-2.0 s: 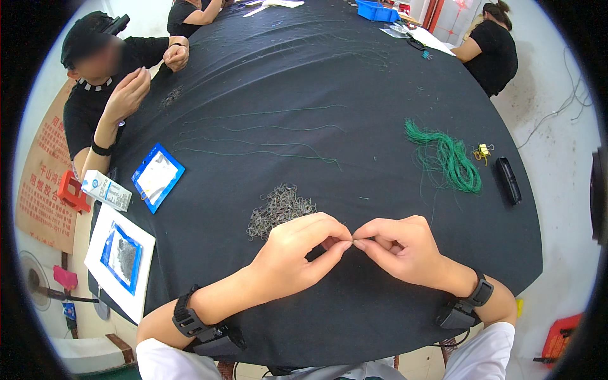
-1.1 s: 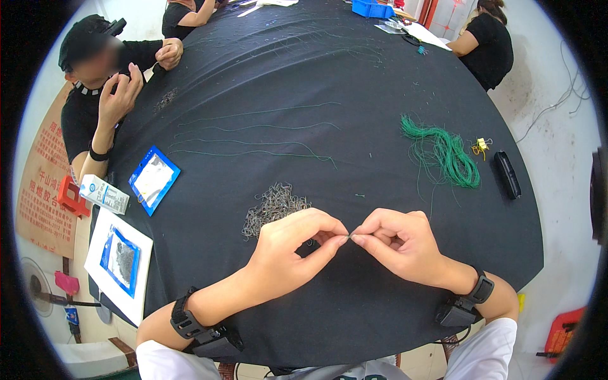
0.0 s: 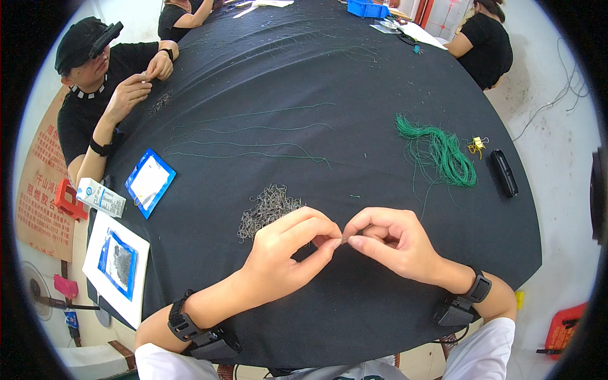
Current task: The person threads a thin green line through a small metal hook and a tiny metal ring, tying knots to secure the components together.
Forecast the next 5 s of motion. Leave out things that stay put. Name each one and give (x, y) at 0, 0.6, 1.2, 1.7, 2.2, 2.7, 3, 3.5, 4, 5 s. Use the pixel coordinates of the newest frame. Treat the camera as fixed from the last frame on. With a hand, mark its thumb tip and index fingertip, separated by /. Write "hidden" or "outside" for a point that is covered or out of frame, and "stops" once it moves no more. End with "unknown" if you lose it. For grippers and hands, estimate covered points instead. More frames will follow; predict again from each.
thin green line: (343, 239) (345, 241) (337, 223) (279, 114) (319, 158) (355, 232) (354, 237) (352, 237) (352, 225) (352, 209)
small metal hook: (346, 240) (346, 242) (345, 229) (387, 159) (375, 191) (355, 237) (353, 242) (352, 243) (341, 228) (330, 208)
left hand: (334, 241)/(335, 235) (335, 245)/(337, 238) (319, 225)/(323, 221) (149, 107)/(163, 95) (213, 132)/(234, 127) (339, 229)/(350, 235) (340, 234)/(348, 240) (343, 236)/(348, 244) (331, 224)/(340, 232) (319, 209)/(326, 207)
right hand: (355, 238)/(348, 238) (353, 240)/(351, 238) (354, 229)/(350, 229) (404, 158)/(391, 159) (396, 183)/(396, 183) (375, 246)/(372, 233) (378, 253)/(369, 238) (378, 251)/(369, 236) (376, 229)/(376, 219) (384, 222)/(384, 214)

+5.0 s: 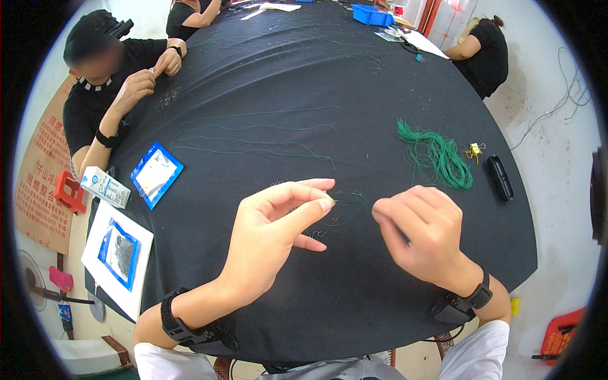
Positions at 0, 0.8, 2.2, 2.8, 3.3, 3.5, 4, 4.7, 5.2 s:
thin green line: (355, 203) (358, 228) (363, 235) (362, 233) (363, 232) (363, 232) (359, 218) (353, 225) (353, 225)
small metal hook: (335, 201) (358, 235) (359, 236) (359, 235) (359, 234) (360, 234) (346, 220) (349, 225) (349, 225)
left hand: (325, 201)/(331, 200) (346, 227)/(351, 234) (350, 233)/(352, 236) (351, 233)/(354, 235) (353, 233)/(356, 231) (353, 233)/(356, 231) (340, 222)/(344, 220) (338, 228)/(344, 224) (341, 228)/(343, 222)
right hand: (385, 218)/(386, 210) (374, 248)/(375, 233) (381, 245)/(380, 230) (380, 235)/(379, 226) (380, 233)/(380, 226) (380, 232)/(379, 225) (373, 225)/(363, 200) (367, 231)/(358, 227) (362, 237)/(353, 235)

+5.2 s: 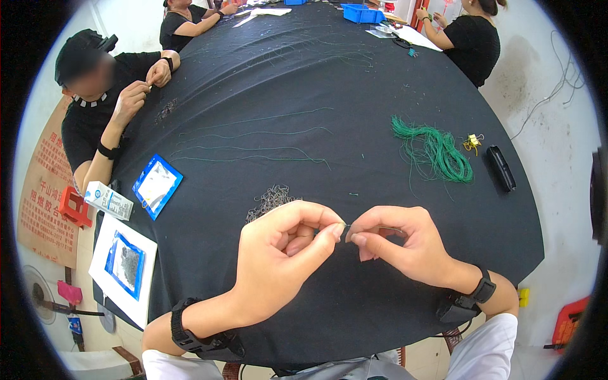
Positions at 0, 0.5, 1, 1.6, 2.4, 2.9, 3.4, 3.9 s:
thin green line: (348, 226) (360, 222) (358, 231) (356, 221) (363, 242) (369, 255) (361, 266) (355, 238)
small metal hook: (344, 226) (342, 222) (349, 232) (358, 246) (361, 255) (357, 252) (353, 245) (351, 237)
left hand: (335, 230)/(338, 223) (329, 229)/(330, 221) (332, 238)/(337, 227) (340, 248)/(346, 240) (342, 258)/(349, 249) (340, 255)/(343, 245) (337, 246)/(340, 241) (335, 240)/(342, 232)
right hand: (358, 238)/(350, 236) (350, 258)/(350, 245) (374, 250)/(373, 241) (376, 238)/(379, 224) (373, 235)/(375, 226) (359, 244)/(357, 238) (361, 268)/(352, 258) (380, 269)/(370, 249)

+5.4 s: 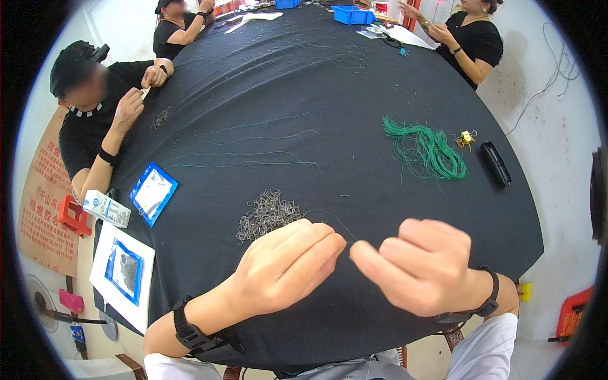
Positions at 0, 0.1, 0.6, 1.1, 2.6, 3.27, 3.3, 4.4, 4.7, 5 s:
thin green line: (350, 236) (349, 233) (362, 254) (365, 263) (355, 247) (354, 259) (353, 259) (346, 249) (359, 240) (356, 254)
small metal hook: (347, 242) (350, 248) (352, 252) (352, 260) (353, 250) (350, 259) (350, 258) (345, 248) (349, 244) (356, 261)
left hand: (331, 245)/(336, 238) (334, 252)/(340, 246) (333, 257)/(340, 248) (331, 263)/(339, 252) (337, 253)/(343, 249) (331, 257)/(339, 254) (330, 256)/(338, 253) (328, 255)/(336, 243) (328, 246)/(339, 240) (336, 260)/(345, 257)
right hand: (379, 270)/(367, 248) (382, 252)/(371, 233) (361, 231)/(356, 226) (356, 240)/(350, 236) (364, 232)/(363, 225) (351, 268)/(343, 261) (352, 271)/(344, 264) (349, 270)/(341, 263) (369, 269)/(359, 258) (362, 241)/(359, 233)

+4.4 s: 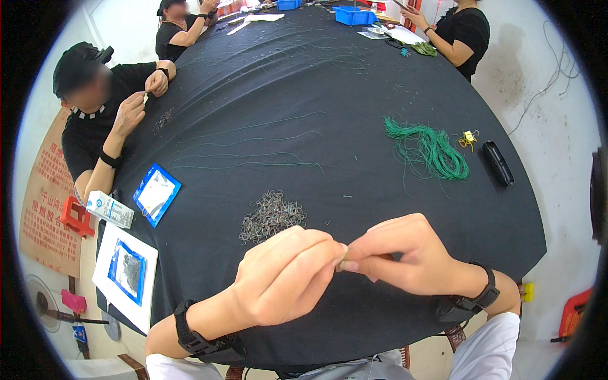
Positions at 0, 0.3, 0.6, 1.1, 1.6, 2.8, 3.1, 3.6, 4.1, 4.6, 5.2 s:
thin green line: (348, 249) (360, 240) (357, 253) (354, 247) (360, 261) (347, 237) (349, 240) (350, 228) (339, 230) (334, 227) (343, 229)
small metal hook: (347, 248) (350, 244) (357, 261) (350, 247) (361, 272) (346, 238) (348, 240) (347, 228) (338, 231) (334, 227) (339, 230)
left hand: (329, 255)/(337, 243) (330, 246)/(340, 240) (337, 259)/(346, 257) (330, 252)/(337, 240) (341, 270)/(348, 268) (330, 237)/(331, 234) (334, 239)/(338, 236) (329, 236)/(336, 226) (335, 240)/(331, 231) (325, 231)/(327, 226) (333, 232)/(336, 230)
right hand: (350, 270)/(342, 263) (370, 269)/(360, 258) (364, 241)/(360, 233) (351, 279)/(348, 275) (372, 247)/(370, 242) (355, 239)/(351, 233) (355, 241)/(350, 237) (362, 222)/(347, 226) (348, 231)/(343, 232) (347, 227)/(341, 226) (356, 215)/(349, 220)

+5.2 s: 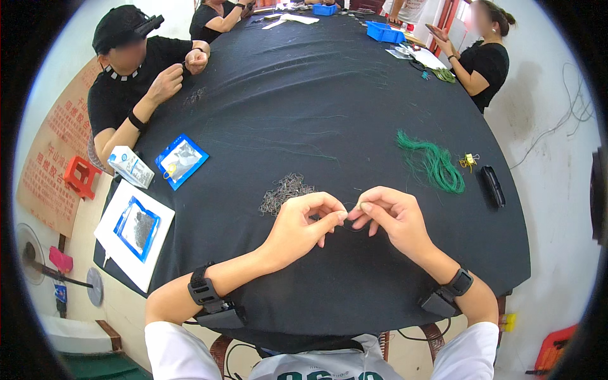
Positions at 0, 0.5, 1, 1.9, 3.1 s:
thin green line: (351, 215) (361, 216) (392, 175) (378, 191) (380, 187)
small metal hook: (348, 216) (353, 220) (343, 207) (341, 203) (347, 222)
left hand: (343, 216)/(345, 215) (348, 222)/(350, 221) (339, 208)/(341, 208) (333, 206)/(334, 200) (336, 220)/(338, 216)
right hand: (365, 205)/(358, 208) (385, 191)/(379, 200) (456, 137)/(451, 138) (429, 147)/(427, 129) (351, 225)/(347, 228)

